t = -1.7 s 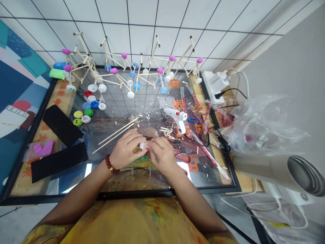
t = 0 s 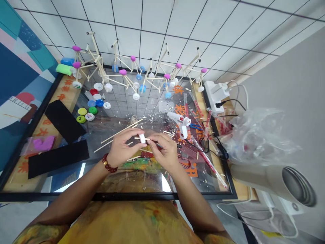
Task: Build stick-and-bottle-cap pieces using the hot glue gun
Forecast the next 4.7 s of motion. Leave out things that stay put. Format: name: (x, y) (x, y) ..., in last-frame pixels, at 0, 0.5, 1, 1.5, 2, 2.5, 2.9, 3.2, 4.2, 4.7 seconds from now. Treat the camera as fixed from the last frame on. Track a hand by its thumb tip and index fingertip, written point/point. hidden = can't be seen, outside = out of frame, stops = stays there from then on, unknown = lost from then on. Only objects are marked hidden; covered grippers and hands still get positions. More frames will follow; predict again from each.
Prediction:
white bottle cap on a stick: (142, 138) (140, 139) (135, 145) (129, 152) stops
plain white bottle cap: (97, 97) (97, 97) (97, 97) (97, 97) (97, 97) (100, 92) (102, 101) (69, 106) (97, 132) (97, 132)
white bottle cap with pink print: (90, 117) (90, 117) (90, 117) (90, 117) (90, 117) (90, 117) (90, 117) (90, 117) (90, 117) (96, 122)
left hand: (146, 143)/(145, 133) (142, 142)/(143, 135) (137, 148)/(138, 139) (71, 100)/(74, 100) (84, 96)/(90, 94) (96, 94)/(103, 95) (99, 104)/(102, 102) (69, 107)/(62, 103) (87, 120)/(87, 118) (98, 124)/(96, 119)
right hand: (150, 141)/(147, 141) (160, 138)/(157, 132) (188, 134)/(187, 134) (189, 132)/(192, 127) (184, 132)/(188, 128) (186, 132)/(189, 129) (185, 132)/(189, 129) (185, 133)/(188, 129) (183, 134)/(185, 130) (182, 134)/(185, 131)

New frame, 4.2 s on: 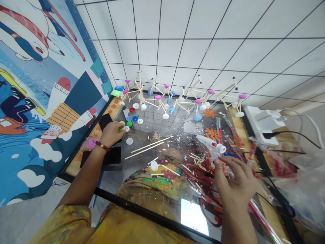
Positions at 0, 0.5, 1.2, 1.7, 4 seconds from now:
plain white bottle cap: (129, 141) (129, 141) (129, 141) (130, 140) (137, 147)
white bottle cap with pink print: (126, 128) (132, 133) (126, 136) hidden (126, 135)
left hand: (125, 130)/(125, 128) (133, 135)/(131, 131) (126, 138)/(128, 132) (131, 143)/(133, 144) (135, 142)/(142, 143)

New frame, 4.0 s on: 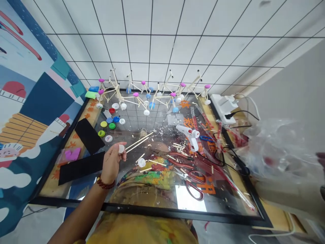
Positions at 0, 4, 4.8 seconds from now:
plain white bottle cap: (121, 148) (109, 146) (109, 146)
left hand: (118, 145)/(125, 144) (104, 143)/(112, 140) (104, 143)/(112, 141)

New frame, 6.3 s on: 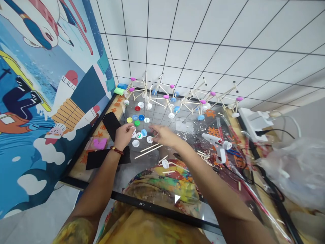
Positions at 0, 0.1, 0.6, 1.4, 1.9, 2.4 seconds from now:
left hand: (135, 127)/(135, 125) (135, 128)/(135, 125) (133, 128)/(135, 126) (128, 127)/(132, 125) stops
right hand: (153, 139)/(148, 127) (156, 138)/(150, 128) (138, 148)/(137, 148) (150, 137)/(147, 134) (150, 131)/(148, 133) (146, 132)/(149, 133)

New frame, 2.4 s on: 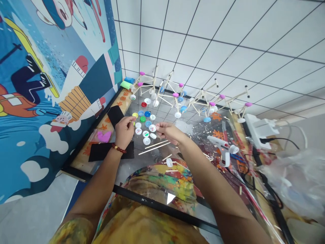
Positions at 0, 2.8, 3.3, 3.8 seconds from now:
clear plastic bag: (300, 180) hidden hidden outside
left hand: (133, 122)/(138, 120) (129, 119)/(132, 119) (130, 120)/(133, 119) (146, 128)/(147, 124)

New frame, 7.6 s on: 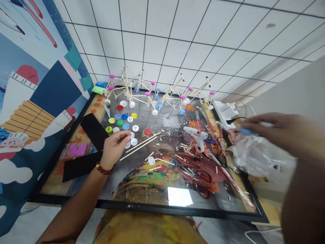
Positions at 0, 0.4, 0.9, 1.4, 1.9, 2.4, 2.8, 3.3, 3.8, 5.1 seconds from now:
white bottle cap on a stick: (151, 161) (151, 161) (151, 161) (151, 161) (151, 161) (153, 156) (151, 155) (143, 159) (136, 164) (136, 164)
light blue bottle cap: hidden (143, 141) (130, 135) hidden hidden hidden hidden (129, 139) (129, 139) hidden
white bottle cap with small print: hidden (150, 145) (140, 140) (135, 136) (128, 134) (127, 138) (132, 140) (112, 129) (114, 131) (131, 136)
white bottle cap: hidden hidden hidden hidden (161, 142) (167, 159) (160, 157) (153, 155) (146, 152) (141, 157)
left hand: (130, 137)/(130, 133) (142, 148)/(140, 135) (129, 138)/(130, 132) (132, 138)/(133, 138) (125, 135)/(127, 134) (132, 141)/(130, 134) (136, 142)/(138, 136) (120, 131)/(117, 125) (118, 132)/(116, 125) (132, 139)/(133, 130)

